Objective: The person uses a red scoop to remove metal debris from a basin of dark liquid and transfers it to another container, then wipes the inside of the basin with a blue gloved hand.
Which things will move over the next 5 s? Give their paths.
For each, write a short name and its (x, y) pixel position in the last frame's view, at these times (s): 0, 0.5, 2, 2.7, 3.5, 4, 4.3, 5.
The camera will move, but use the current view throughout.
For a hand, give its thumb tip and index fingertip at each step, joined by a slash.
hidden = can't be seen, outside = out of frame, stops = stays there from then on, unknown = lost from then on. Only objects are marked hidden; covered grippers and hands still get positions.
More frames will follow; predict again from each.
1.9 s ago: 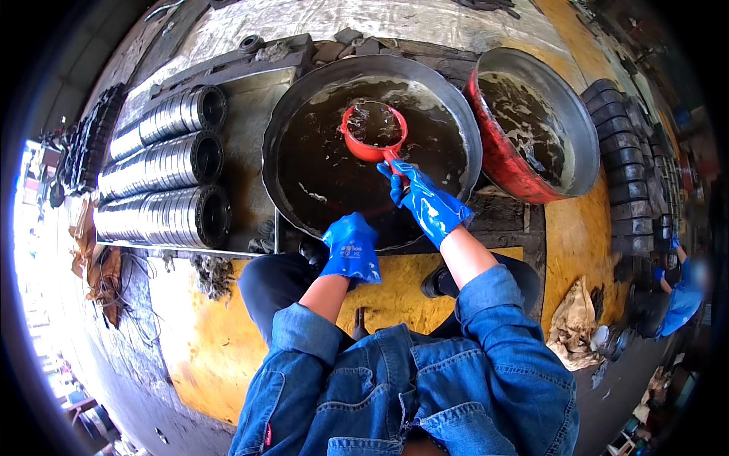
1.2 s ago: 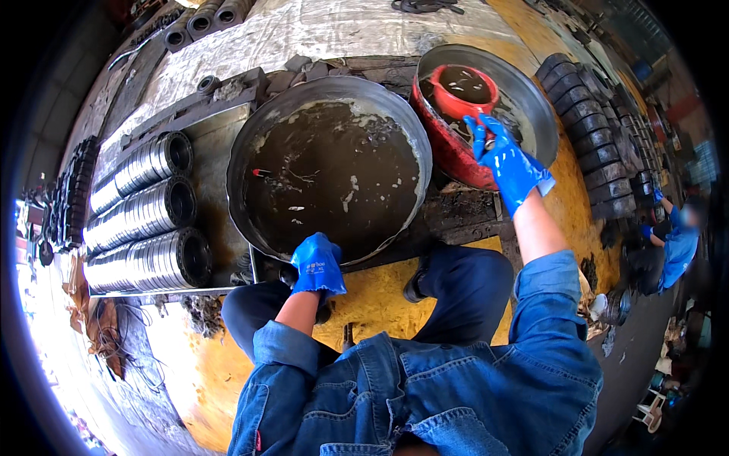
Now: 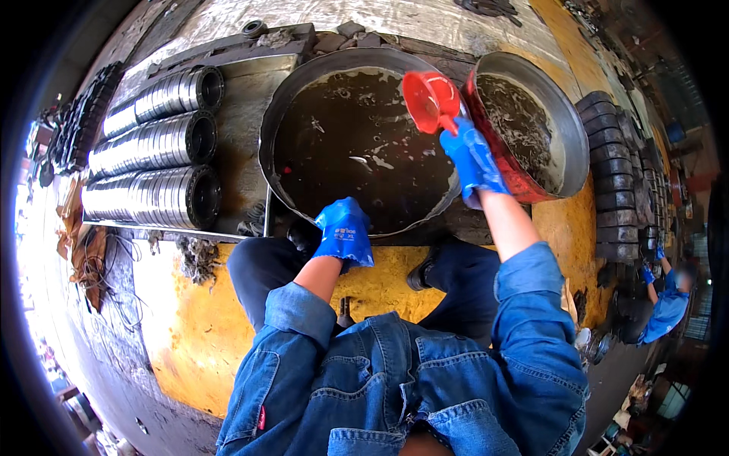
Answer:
red plastic scoop: (432, 103) (402, 129) (552, 145) (438, 101) (377, 149) (427, 99) (514, 102) (559, 134)
left hand: (363, 221)/(357, 217) (360, 221)/(354, 217) (357, 219)/(351, 219) (359, 222)/(355, 218) (362, 220)/(355, 217) (359, 218)/(353, 215) (357, 221)/(353, 218) (359, 238)/(360, 228)
right hand: (449, 133)/(456, 127) (403, 158)/(400, 156) (547, 161)/(545, 162) (456, 136)/(461, 125) (400, 169)/(393, 169) (458, 143)/(445, 139) (530, 132)/(519, 127) (564, 167)/(571, 156)

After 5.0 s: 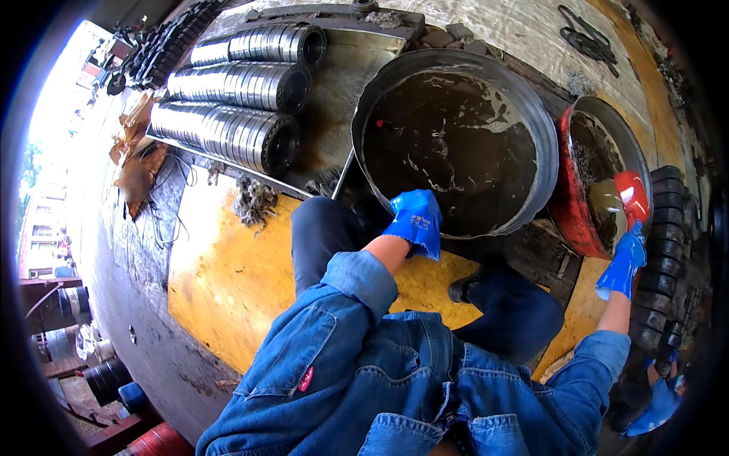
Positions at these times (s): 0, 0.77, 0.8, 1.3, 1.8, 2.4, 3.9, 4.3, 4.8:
red plastic scoop: (632, 198) (519, 148) (517, 151) (455, 159) (531, 124) (622, 201) (452, 142) (466, 128) (606, 149)
left hand: (425, 231)/(429, 223) (435, 216)/(431, 210) (436, 216)/(432, 210) (433, 213)/(430, 209) (432, 214)/(427, 209) stops
right hand: (628, 233)/(637, 224) (518, 180)/(524, 179) (515, 183)/(521, 181) (478, 184)/(467, 181) (551, 179)/(536, 165) (621, 214)/(616, 213) (467, 169)/(461, 165) (487, 166)/(478, 160) (617, 186)/(609, 176)

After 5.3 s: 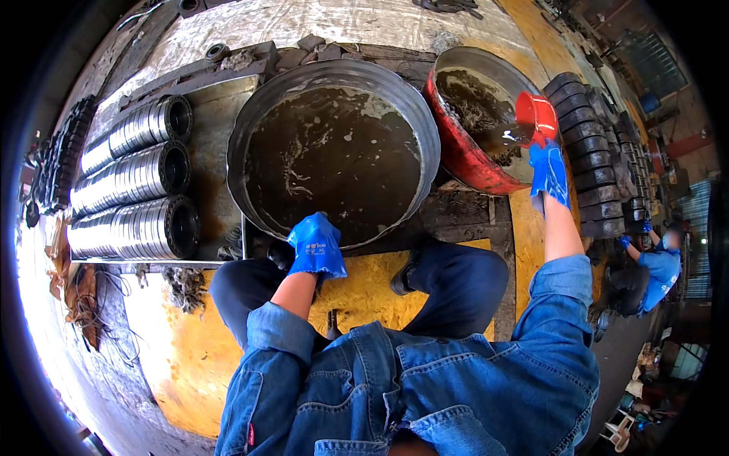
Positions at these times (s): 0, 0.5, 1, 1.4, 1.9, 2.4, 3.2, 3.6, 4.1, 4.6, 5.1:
red plastic scoop: (535, 120) (440, 85) (384, 130) (325, 165) (364, 114) (502, 113) (420, 91) (373, 141) (319, 173) (439, 91) (529, 121)
right hand: (533, 143)/(544, 136) (467, 122)/(462, 120) (389, 161)/(395, 156) (353, 178)/(346, 180) (411, 147)/(394, 141) (515, 127)/(510, 123) (448, 132)/(447, 121) (384, 169)/(386, 167) (359, 184)/(347, 185) (476, 132)/(465, 125) (524, 142)/(531, 141)

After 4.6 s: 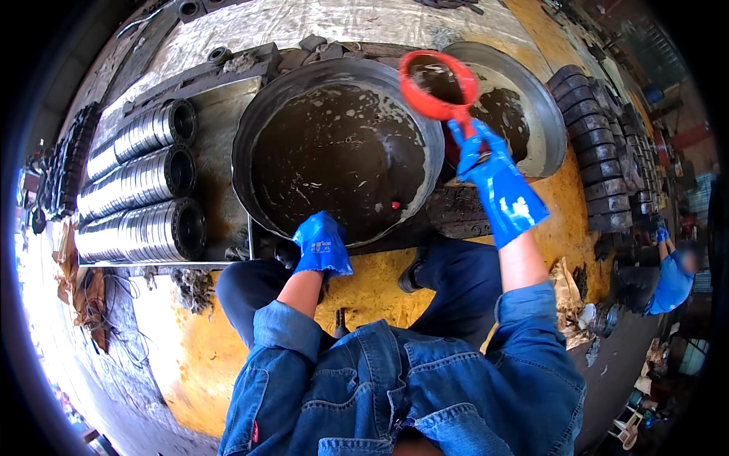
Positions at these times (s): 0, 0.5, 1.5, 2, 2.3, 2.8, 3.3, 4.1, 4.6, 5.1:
red plastic scoop: (439, 87) (532, 114) (360, 144) (323, 165) (384, 105) (517, 117) (497, 87) (363, 139) (347, 138) (492, 99)
right hand: (477, 127)/(467, 120) (528, 136)/(534, 135) (373, 176)/(373, 169) (367, 176)/(355, 177) (436, 134)/(418, 133) (524, 134)/(522, 130) (508, 128)/(519, 110) (368, 166)/(366, 160) (388, 158)/(373, 159) (517, 125)/(510, 123)

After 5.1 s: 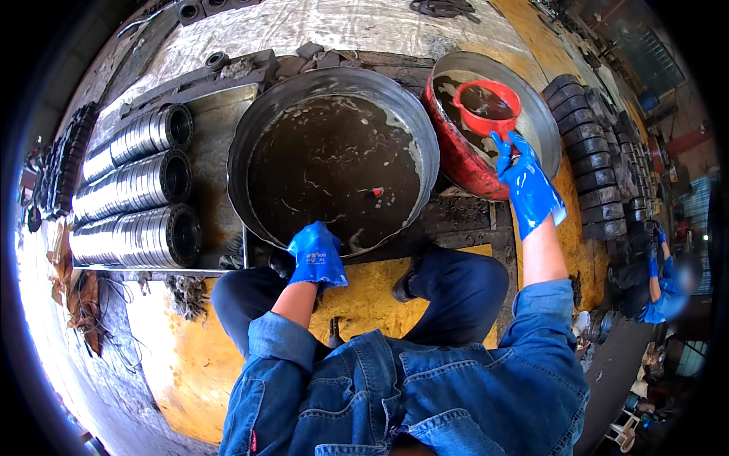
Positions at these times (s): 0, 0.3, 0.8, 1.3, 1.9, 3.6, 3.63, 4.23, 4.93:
red plastic scoop: (487, 108) (513, 128) (438, 96) (381, 140) (315, 169) (409, 132) (406, 134) (326, 172) (485, 106)
right hand: (512, 135)/(505, 132) (513, 149)/(513, 147) (463, 137)/(466, 130) (383, 165)/(384, 169) (351, 182)/(345, 182) (413, 158)/(418, 153) (404, 160)/(410, 156) (362, 178)/(355, 178) (507, 135)/(500, 129)

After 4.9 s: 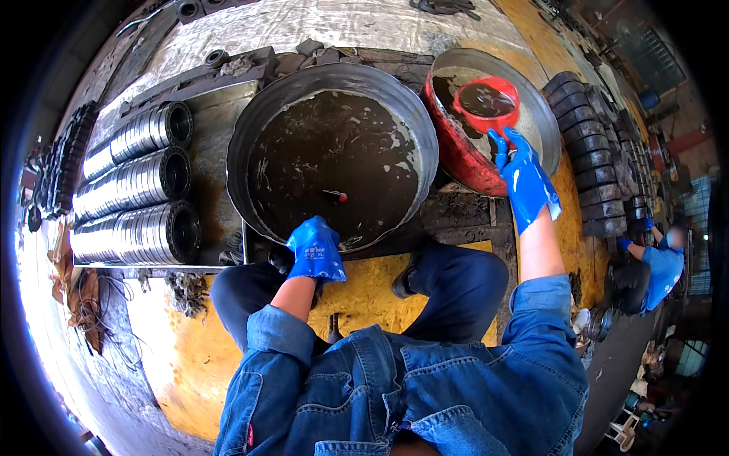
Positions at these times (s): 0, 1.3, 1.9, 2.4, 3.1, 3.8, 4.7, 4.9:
red plastic scoop: (487, 105) (361, 151) (341, 140) (499, 115) (456, 96) (339, 164) (488, 107) (509, 129)
right hand: (509, 134)/(502, 128) (359, 183)/(365, 173) (386, 165)/(376, 163) (518, 141)/(511, 134) (472, 142)/(482, 128) (351, 184)/(349, 183) (513, 131)/(505, 128) (512, 144)/(510, 140)

